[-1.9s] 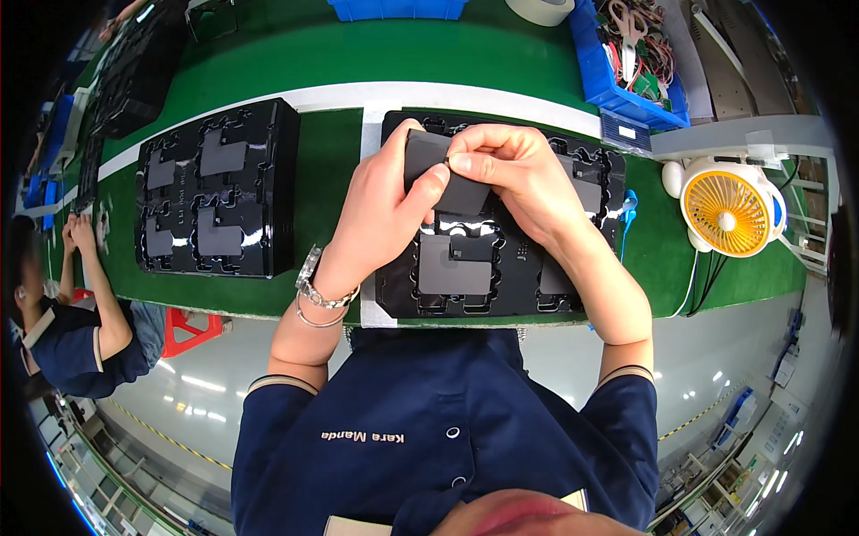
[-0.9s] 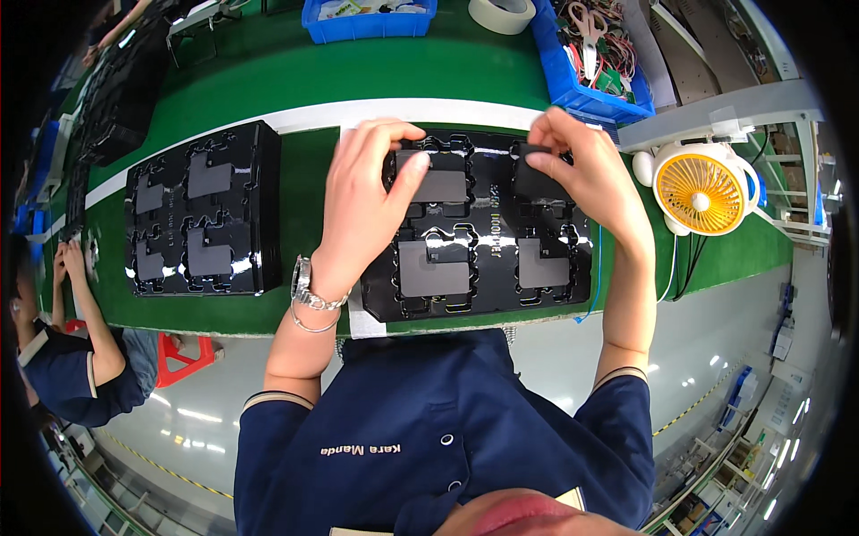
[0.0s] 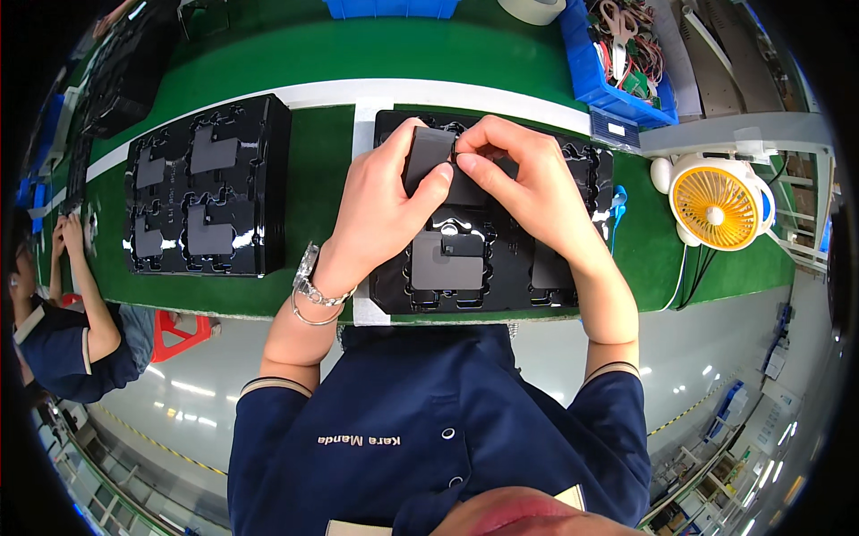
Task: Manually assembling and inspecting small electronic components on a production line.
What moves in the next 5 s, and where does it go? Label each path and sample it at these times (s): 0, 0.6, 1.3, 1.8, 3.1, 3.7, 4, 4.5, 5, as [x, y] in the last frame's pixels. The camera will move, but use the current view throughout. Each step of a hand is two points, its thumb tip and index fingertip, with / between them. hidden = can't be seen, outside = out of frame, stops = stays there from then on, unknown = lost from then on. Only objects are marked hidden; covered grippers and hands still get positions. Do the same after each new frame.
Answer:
dark gray L-shaped component: [434, 163] [435, 167] [438, 170] [445, 181] [456, 182] [553, 182] stops
dark gray L-shaped component: [444, 269] [444, 269] [444, 269] [444, 269] [444, 269] [448, 269] [456, 271] [448, 247] [457, 249]
left hand: [448, 168]/[428, 157] [449, 174]/[430, 162] [446, 178]/[436, 164] [442, 164]/[434, 152] [448, 170]/[434, 151] [426, 275]/[419, 241] [448, 256]/[429, 233] [462, 254]/[446, 216] [461, 260]/[437, 210]
right hand: [464, 159]/[466, 153] [465, 166]/[470, 163] [465, 171]/[465, 165] [451, 164]/[454, 165] [489, 178]/[483, 163] [578, 181]/[583, 169] [529, 234]/[534, 210] [480, 245]/[481, 235] [483, 243]/[491, 241]

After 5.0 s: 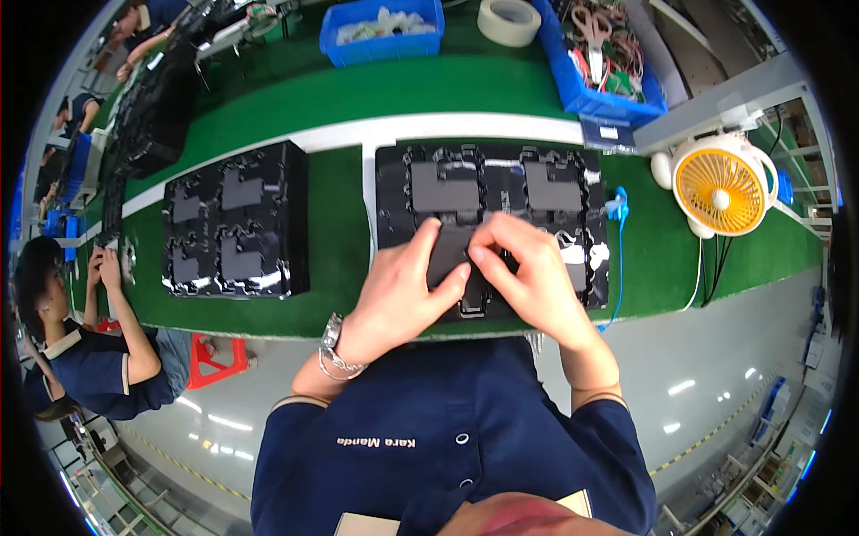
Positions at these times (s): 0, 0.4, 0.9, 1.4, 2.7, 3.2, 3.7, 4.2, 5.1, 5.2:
dark gray L-shaped component: [574, 277] [574, 277] [574, 277] [574, 277] [574, 277] [574, 277] [574, 277] [574, 277] [466, 278] [463, 268]
left hand: [462, 272]/[437, 229] [469, 272]/[443, 232] [467, 274]/[442, 242] [457, 272]/[429, 235] [461, 276]/[433, 237] [453, 263]/[439, 245] [451, 263]/[439, 256] [439, 258]/[441, 256] [484, 288]/[468, 257] [474, 271]/[454, 249]
right hand: [476, 252]/[484, 250] [478, 253]/[484, 251] [473, 255]/[477, 253] [466, 257]/[465, 251] [470, 262]/[475, 258] [460, 259]/[465, 254] [458, 260]/[454, 257] [520, 238]/[511, 227] [485, 262]/[491, 241] [495, 243]/[498, 225]

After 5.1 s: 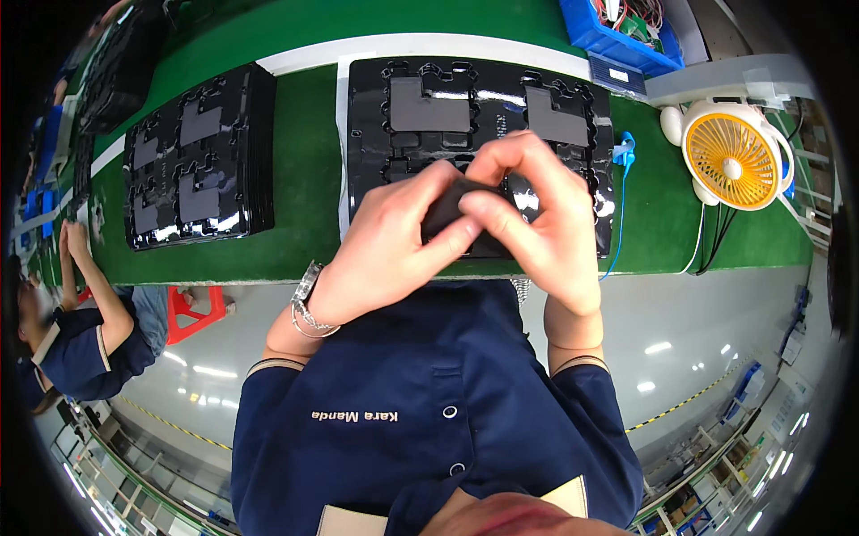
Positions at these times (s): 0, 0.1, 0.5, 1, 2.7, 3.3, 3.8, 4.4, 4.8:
dark gray L-shaped component: [425, 113] [425, 113] [425, 113] [425, 113] [425, 113] [425, 113] [437, 95] [144, 147] [138, 153]
dark gray L-shaped component: [553, 122] [553, 122] [553, 122] [553, 122] [553, 122] [553, 122] [573, 125] [229, 93] [193, 122]
dark gray L-shaped component: hidden hidden hidden hidden hidden [428, 213] [434, 212] [163, 225] [142, 216]
dark gray L-shaped component: [454, 212] [450, 199] [436, 190] [437, 191] [440, 208] [556, 190] [563, 217] [246, 178] [193, 199]
black plastic tray: [486, 157] [486, 157] [486, 157] [486, 157] [486, 157] [486, 157] [486, 162] [204, 156] [176, 167]
left hand: [474, 225]/[457, 188] [463, 204]/[440, 177] [450, 198]/[432, 168] [457, 201]/[432, 173] [443, 196]/[431, 190] [382, 160]/[361, 116] [366, 174]/[331, 107] [131, 220]/[130, 195] [129, 198]/[121, 191]
right hand: [478, 193]/[487, 168] [491, 171]/[497, 150] [471, 188]/[475, 185] [475, 192]/[479, 187] [461, 184]/[450, 183] [606, 190]/[598, 179] [577, 206]/[583, 200] [572, 184]/[573, 170] [482, 161]/[473, 138]

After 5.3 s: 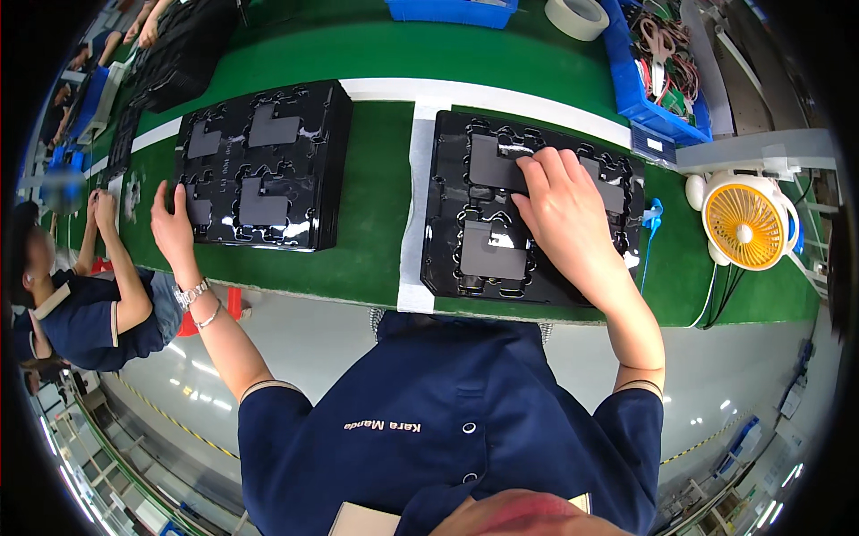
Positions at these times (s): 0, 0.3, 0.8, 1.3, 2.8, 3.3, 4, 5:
dark gray L-shaped component: [495, 167] [500, 168] [486, 148] [475, 165] [485, 186] [482, 180] [481, 175] [490, 143]
left hand: [178, 187]/[164, 182] [314, 181]/[317, 141] [496, 149]/[484, 125] [492, 172]/[478, 151] [500, 198]/[488, 175] [496, 183]/[484, 175] [497, 179]/[489, 161] [485, 148]/[480, 119]
right hand: [523, 199]/[528, 161] [526, 192]/[535, 166] [512, 161]/[522, 150] [505, 168]/[505, 159] [511, 186]/[516, 186] [504, 180]/[506, 179] [502, 173]/[500, 172] [619, 207]/[631, 193]

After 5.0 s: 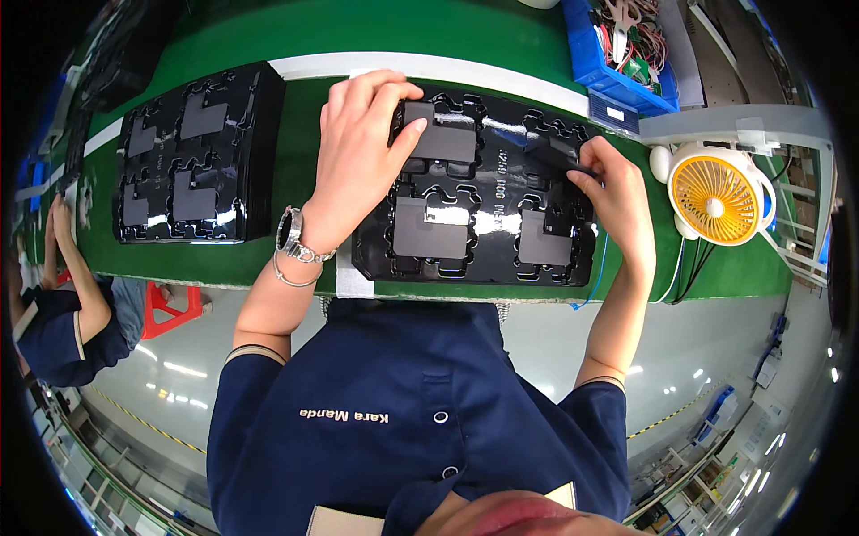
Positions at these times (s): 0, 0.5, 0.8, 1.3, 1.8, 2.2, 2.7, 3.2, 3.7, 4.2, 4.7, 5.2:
dark gray L-shaped component: [558, 157] [418, 151] [406, 145] [411, 148] [414, 150] [411, 149] [414, 156] [421, 161] [467, 164] [551, 160] stops
dark gray L-shaped component: [428, 236] [428, 236] [428, 236] [428, 236] [428, 236] [428, 236] [428, 236] [428, 236] [428, 236] [426, 237] [436, 211] [433, 211]
left hand: [418, 118]/[412, 86] [432, 148]/[420, 138] [431, 152]/[414, 145] [431, 157]/[414, 149] [436, 161]/[419, 154] [429, 152]/[414, 148] [428, 155]/[413, 152] [424, 152]/[417, 152] [431, 177]/[418, 142] [406, 246]/[404, 206] [441, 219]/[437, 197] [446, 227]/[429, 180]
right hand: [575, 177]/[587, 162] [453, 142]/[457, 131] [439, 138]/[444, 132] [444, 142]/[450, 140] [444, 147]/[450, 145] [437, 143]/[439, 140] [432, 148]/[433, 148] [435, 146]/[427, 145] [509, 167]/[506, 149] [587, 160]/[596, 142] [477, 223]/[481, 214] [464, 207]/[468, 198]

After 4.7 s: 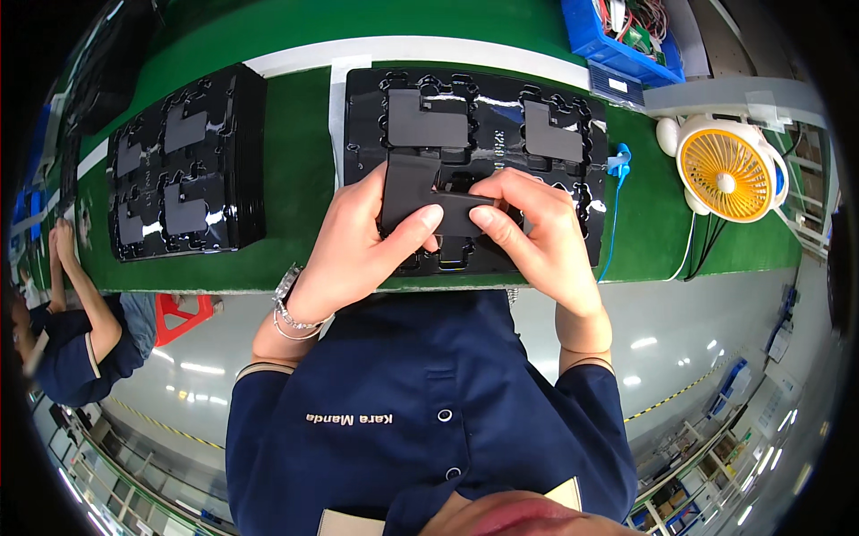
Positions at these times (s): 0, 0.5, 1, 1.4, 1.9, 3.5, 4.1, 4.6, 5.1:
dark gray L-shaped component: [429, 204] [426, 204] [432, 207] [429, 204] [427, 207] [393, 196] hidden hidden hidden
dark gray L-shaped component: hidden hidden hidden hidden hidden [476, 232] [443, 215] stops
left hand: [436, 211]/[430, 187] [443, 218]/[421, 169] [449, 227]/[424, 169] [451, 214]/[432, 177] [444, 210]/[431, 188] [467, 240]/[455, 207] [453, 226]/[438, 199] [463, 237]/[447, 189] [462, 226]/[446, 199]
right hand: [475, 213]/[480, 202] [459, 197]/[464, 187] [464, 199]/[472, 198] [464, 198]/[467, 194] [452, 201]/[454, 199] [503, 232]/[515, 222] [475, 212]/[481, 208] [483, 217]/[488, 212] [479, 217]/[481, 209]

